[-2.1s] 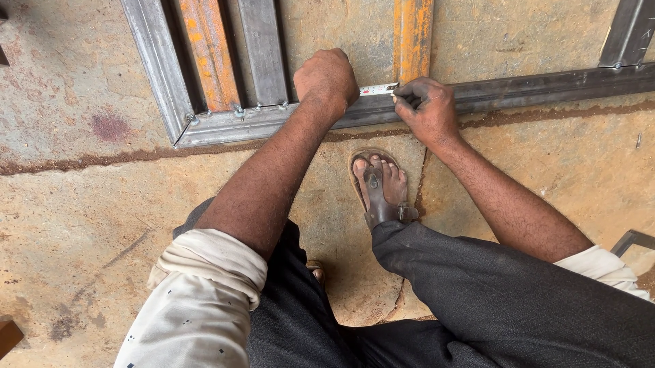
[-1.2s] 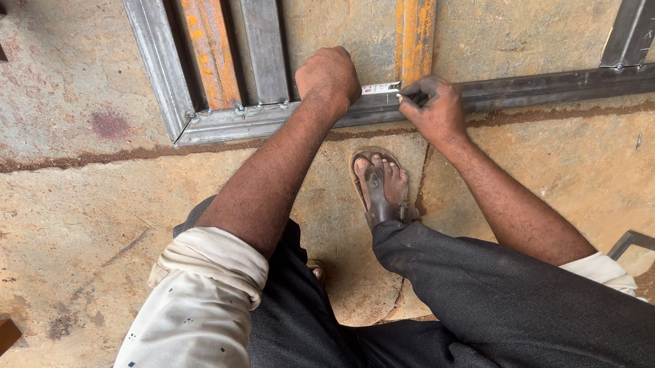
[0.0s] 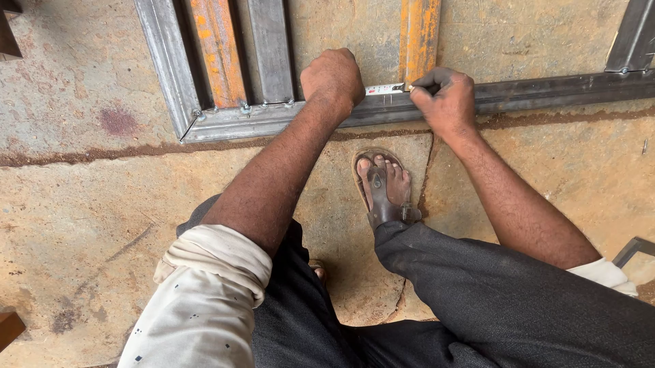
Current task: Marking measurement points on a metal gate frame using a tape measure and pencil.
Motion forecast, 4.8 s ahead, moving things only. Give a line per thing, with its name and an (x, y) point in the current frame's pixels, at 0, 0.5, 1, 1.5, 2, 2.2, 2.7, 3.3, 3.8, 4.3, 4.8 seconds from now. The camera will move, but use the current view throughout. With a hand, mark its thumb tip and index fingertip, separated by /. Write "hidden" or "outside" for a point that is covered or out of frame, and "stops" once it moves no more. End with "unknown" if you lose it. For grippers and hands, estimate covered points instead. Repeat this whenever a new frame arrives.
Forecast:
tape measure with white blade: (374, 90) (344, 91) (351, 94) (351, 93) (351, 94) (351, 91) (350, 91) (352, 93) (346, 92) (331, 91) (330, 93)
small white chalk pencil: (410, 88) (421, 85) (409, 93) (398, 98) (376, 101) (373, 99) (368, 100) (367, 101) (405, 85) (396, 89) (390, 95)
left hand: (348, 90)/(340, 80) (320, 88)/(311, 77) (324, 91)/(319, 81) (325, 89)/(319, 78) (324, 89)/(319, 79) (324, 88)/(318, 79) (326, 89)/(321, 80) (327, 90)/(320, 80) (318, 88)/(315, 77) (303, 86)/(297, 77) (301, 87)/(295, 79)
right hand: (416, 94)/(415, 91) (427, 88)/(427, 84) (414, 95)/(415, 91) (403, 102)/(404, 96) (379, 103)/(382, 99) (376, 103)/(380, 99) (374, 103)/(376, 102) (370, 106)/(374, 102) (412, 89)/(411, 85) (401, 93)/(401, 87) (396, 97)/(396, 92)

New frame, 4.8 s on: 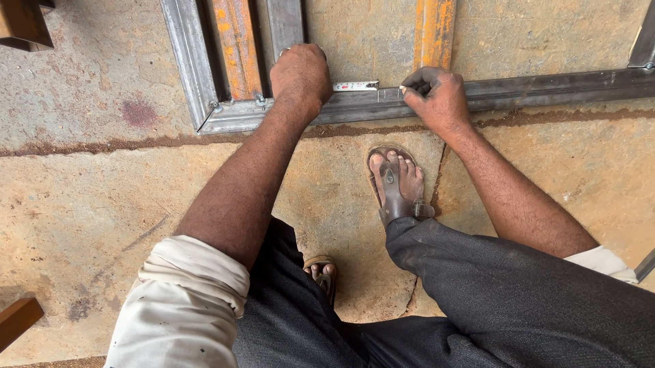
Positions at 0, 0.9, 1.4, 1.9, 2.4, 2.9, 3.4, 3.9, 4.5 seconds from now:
tape measure with white blade: (342, 87) (343, 86) (342, 86) (343, 85) (342, 87) (318, 84) stops
small white chalk pencil: (402, 89) (366, 93) (375, 82) (360, 93) (380, 78) (377, 73) (374, 82) (363, 89) (341, 94)
left hand: (313, 81)/(308, 73) (314, 82)/(306, 73) (313, 81)/(307, 73) (316, 81)/(306, 73) (314, 84)/(310, 76) (290, 80)/(288, 71) stops
right hand: (408, 91)/(408, 86) (370, 98)/(372, 94) (376, 87)/(377, 85) (365, 97)/(367, 95) (385, 80)/(385, 80) (384, 77)/(384, 73) (381, 82)/(380, 79) (369, 91)/(369, 87) (344, 97)/(347, 94)

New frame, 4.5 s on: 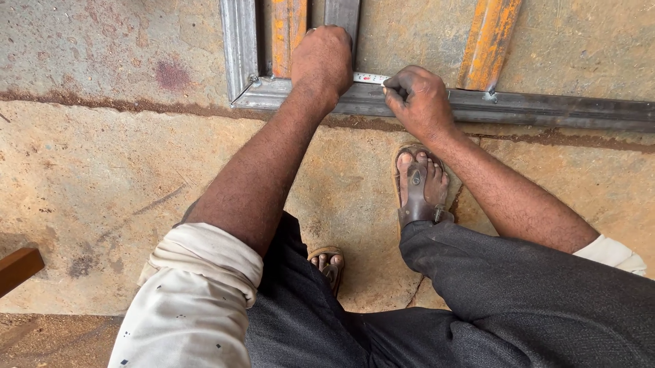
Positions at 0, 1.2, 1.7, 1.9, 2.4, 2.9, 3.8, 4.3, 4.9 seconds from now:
tape measure with white blade: (361, 78) (362, 81) (338, 76) stops
small white chalk pencil: (385, 89) (400, 84) (401, 73) (401, 76) (397, 79) (387, 84) (368, 88) (365, 87) (360, 87)
left hand: (334, 64)/(333, 56) (334, 67)/(335, 58) (309, 65)/(305, 47) (309, 66)/(303, 44) (311, 63)/(307, 53) (314, 64)/(309, 52) stops
right hand: (387, 92)/(391, 89) (403, 86)/(404, 87) (409, 78)/(407, 73) (408, 80)/(407, 74) (403, 83)/(402, 78) (392, 88)/(393, 82) (372, 91)/(373, 86) (368, 91)/(370, 87) (363, 92)/(366, 87)

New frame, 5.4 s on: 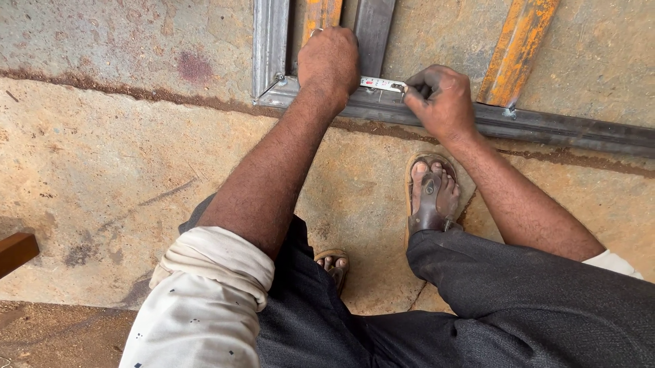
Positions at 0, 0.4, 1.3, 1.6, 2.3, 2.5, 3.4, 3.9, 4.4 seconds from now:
tape measure with white blade: (368, 82) (369, 81) (368, 84) (364, 69) (364, 52) (356, 52) (321, 57) stops
small white chalk pencil: (404, 89) (393, 93) (413, 162) (426, 160) (455, 134) (438, 136) (403, 134) (390, 136) hidden
left hand: (342, 70)/(335, 55) (342, 68)/(336, 54) (340, 67)/(337, 58) (343, 68)/(333, 40) (362, 60)/(342, 48) (352, 62)/(336, 52) (320, 66)/(302, 59) stops
right hand: (412, 89)/(412, 88) (399, 98)/(402, 95) (421, 162)/(423, 154) (433, 163)/(433, 152) (454, 141)/(461, 131) (439, 144)/(446, 133) (405, 145)/(410, 128) (393, 146)/(398, 128) (388, 150)/(391, 137)

